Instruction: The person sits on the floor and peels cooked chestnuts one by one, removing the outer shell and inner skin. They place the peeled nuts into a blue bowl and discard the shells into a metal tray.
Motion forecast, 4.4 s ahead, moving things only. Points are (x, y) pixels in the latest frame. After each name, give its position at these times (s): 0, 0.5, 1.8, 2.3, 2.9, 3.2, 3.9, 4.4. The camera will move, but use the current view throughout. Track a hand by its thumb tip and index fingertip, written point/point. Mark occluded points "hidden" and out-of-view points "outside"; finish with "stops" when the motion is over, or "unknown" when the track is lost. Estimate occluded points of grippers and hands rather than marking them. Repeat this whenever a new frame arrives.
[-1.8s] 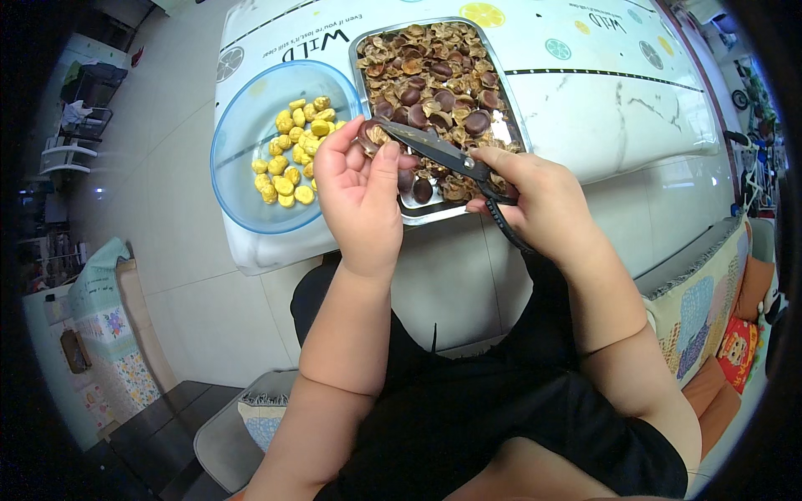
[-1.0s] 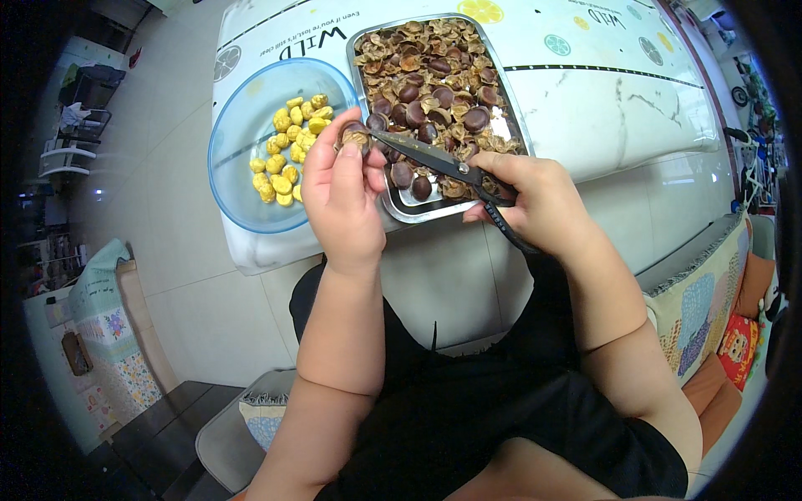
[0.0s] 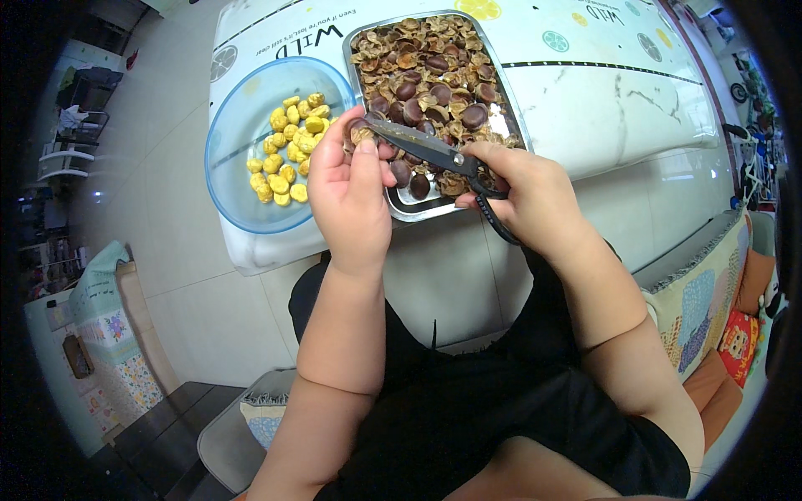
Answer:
black-handled scissors: (460, 160) (460, 174) (475, 174) (493, 162) (495, 91) (496, 90) (511, 94) (511, 94)
chestnut: (360, 133) (358, 133) (371, 122) (375, 129) (393, 133) (406, 137) (444, 155) (443, 156)
left hand: (364, 138)/(361, 106) (363, 137)/(362, 103) (373, 137)/(356, 104) (363, 136)/(366, 121) (385, 139)/(385, 128) (399, 141)/(394, 129) (433, 159)/(430, 141) (436, 159)/(433, 141)
right hand: (461, 202)/(473, 153) (460, 222)/(465, 178) (492, 189)/(458, 208) (499, 207)/(485, 163) (518, 129)/(516, 99) (513, 123)/(519, 113) (454, 139)/(449, 140) (461, 130)/(459, 130)

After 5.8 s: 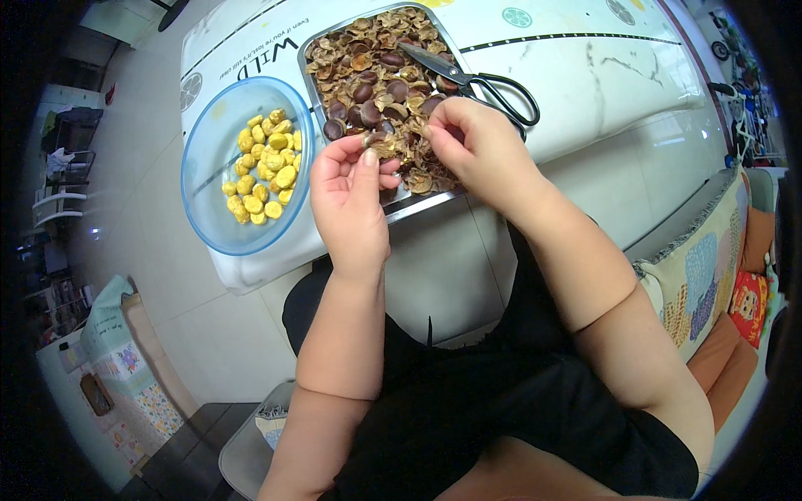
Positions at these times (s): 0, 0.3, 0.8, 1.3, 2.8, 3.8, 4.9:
chestnut: (380, 147) (401, 154) (401, 157) (402, 164) (405, 157) (406, 159) (404, 168)
left hand: (371, 150)/(366, 138) (392, 155)/(387, 138) (408, 163)/(394, 141) (410, 168)/(397, 152) (414, 163)/(399, 140) (400, 155)/(394, 141) (393, 158)/(396, 145)
right hand: (431, 133)/(438, 133) (420, 148)/(417, 138) (420, 154)/(420, 148) (415, 169)/(420, 157) (425, 147)/(429, 140) (422, 155)/(418, 144) (422, 159)/(419, 148)

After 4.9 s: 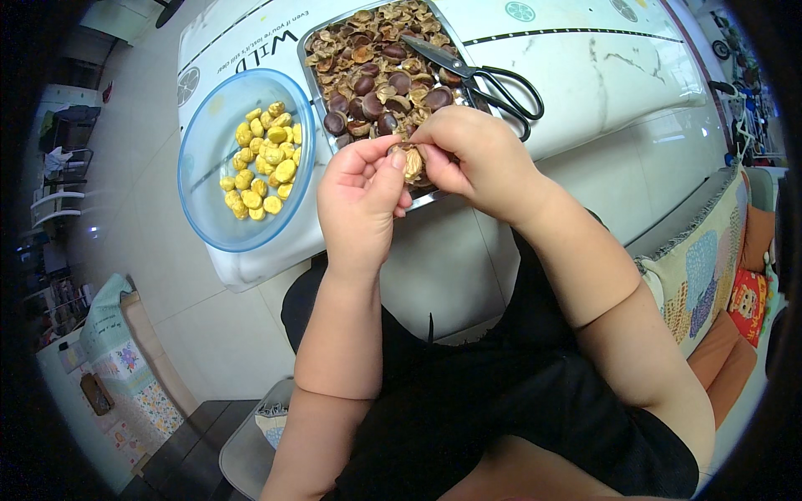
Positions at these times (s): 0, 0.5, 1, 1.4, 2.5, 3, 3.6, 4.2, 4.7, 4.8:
left hand: (396, 151)/(399, 138) (410, 154)/(402, 123) (405, 153)/(393, 137) (412, 153)/(411, 138) (412, 157)/(408, 129) (412, 163)/(406, 131) (408, 165)/(406, 132) (401, 163)/(399, 134) (393, 152)/(391, 138) (393, 152)/(392, 139)
right hand: (426, 153)/(423, 141) (433, 133)/(427, 130) (427, 139)/(431, 129) (426, 143)/(429, 136) (421, 154)/(422, 144) (419, 161)/(422, 148) (418, 161)/(421, 148) (417, 160)/(418, 147) (413, 167)/(415, 152) (413, 164)/(414, 152)

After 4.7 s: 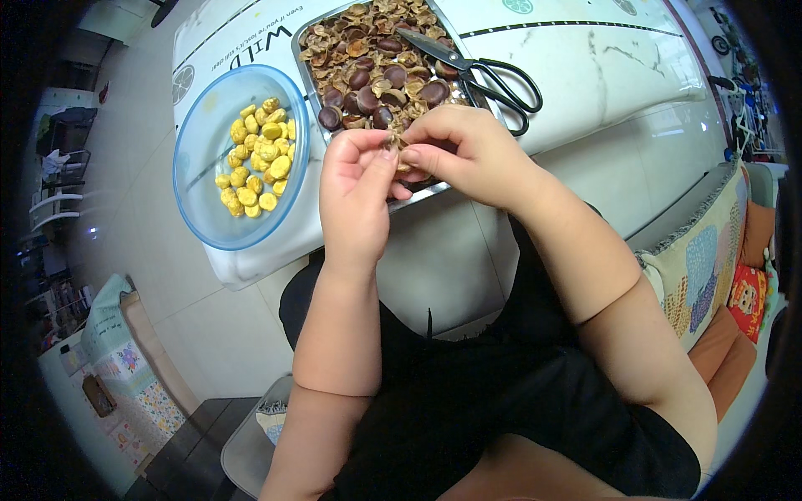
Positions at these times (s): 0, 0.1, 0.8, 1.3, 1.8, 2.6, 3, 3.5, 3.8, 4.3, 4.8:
chestnut: (400, 153) (399, 151) (407, 149) (405, 144) (390, 140) (398, 136) (399, 137) (406, 141) (402, 140) stops
left hand: (388, 146)/(386, 131) (388, 146)/(387, 133) (412, 153)/(399, 126) (395, 147)/(391, 127) (372, 138)/(381, 117) (388, 143)/(387, 129) (388, 140)/(394, 128) (397, 146)/(397, 128) (404, 147)/(397, 119) (392, 145)/(394, 110) (391, 148)/(394, 112)
right hand: (409, 161)/(411, 146) (409, 158)/(410, 146) (420, 141)/(425, 137) (432, 123)/(436, 126) (432, 108)/(422, 88) (415, 146)/(413, 135) (425, 135)/(419, 130) (428, 141)/(432, 135) (426, 144)/(431, 135) (434, 120)/(432, 125) (434, 117)/(428, 109)

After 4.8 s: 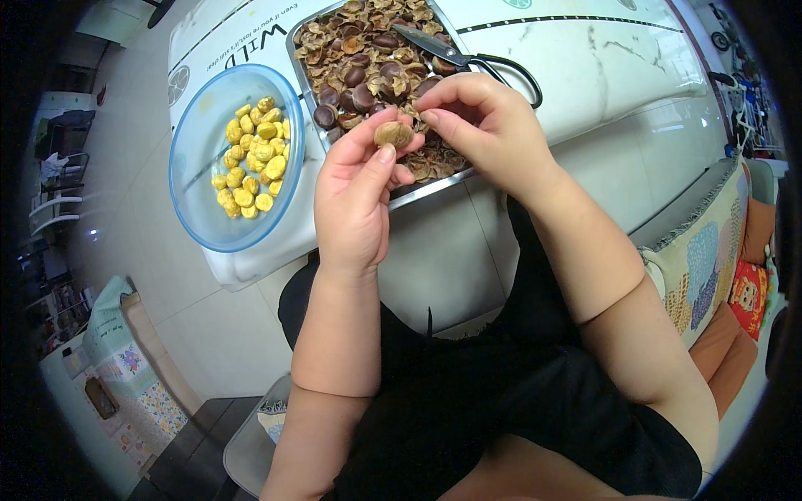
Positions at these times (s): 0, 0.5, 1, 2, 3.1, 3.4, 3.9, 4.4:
chestnut: (393, 135) (402, 141) (402, 135) (397, 139) (401, 136) (402, 136) (407, 140) (408, 148)
left hand: (388, 147)/(390, 110) (399, 154)/(405, 122) (400, 153)/(391, 112) (391, 149)/(389, 118) (397, 150)/(391, 111) (405, 157)/(395, 116) (411, 162)/(399, 130) (401, 163)/(398, 129)
right hand: (431, 115)/(424, 107) (423, 138)/(416, 120) (426, 145)/(425, 131) (421, 146)/(423, 136) (432, 117)/(424, 110) (424, 134)/(425, 123) (422, 141)/(423, 130) (425, 144)/(426, 137)

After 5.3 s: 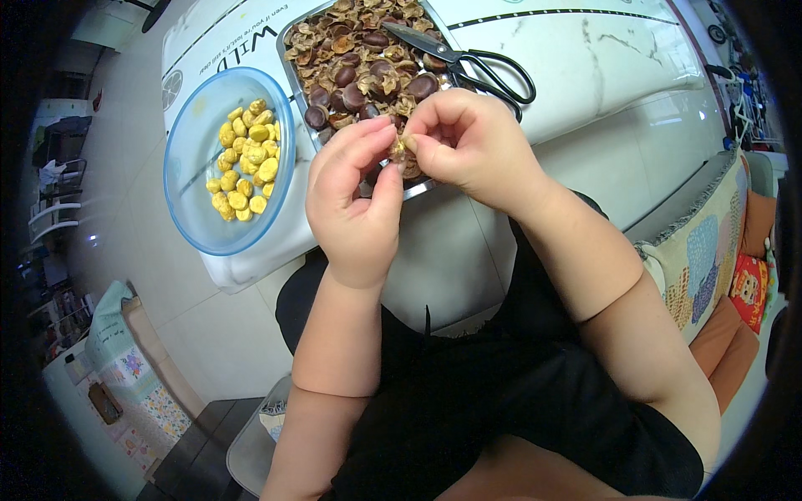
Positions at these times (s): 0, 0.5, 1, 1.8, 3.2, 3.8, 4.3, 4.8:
chestnut: (400, 149) (382, 138) (382, 133) (394, 147) (391, 137) (405, 138) (407, 144) (405, 146)
left hand: (393, 164)/(384, 130) (390, 159)/(364, 114) (387, 154)/(368, 112) (394, 160)/(387, 124) (397, 161)/(381, 117) (383, 150)/(383, 140) (391, 157)/(386, 151) (384, 160)/(381, 155)
right hand: (411, 146)/(412, 142) (421, 118)/(421, 118) (417, 125)/(416, 115) (411, 150)/(420, 140) (416, 128)/(418, 110) (413, 140)/(413, 124) (413, 144)/(414, 130) (416, 145)/(411, 134)

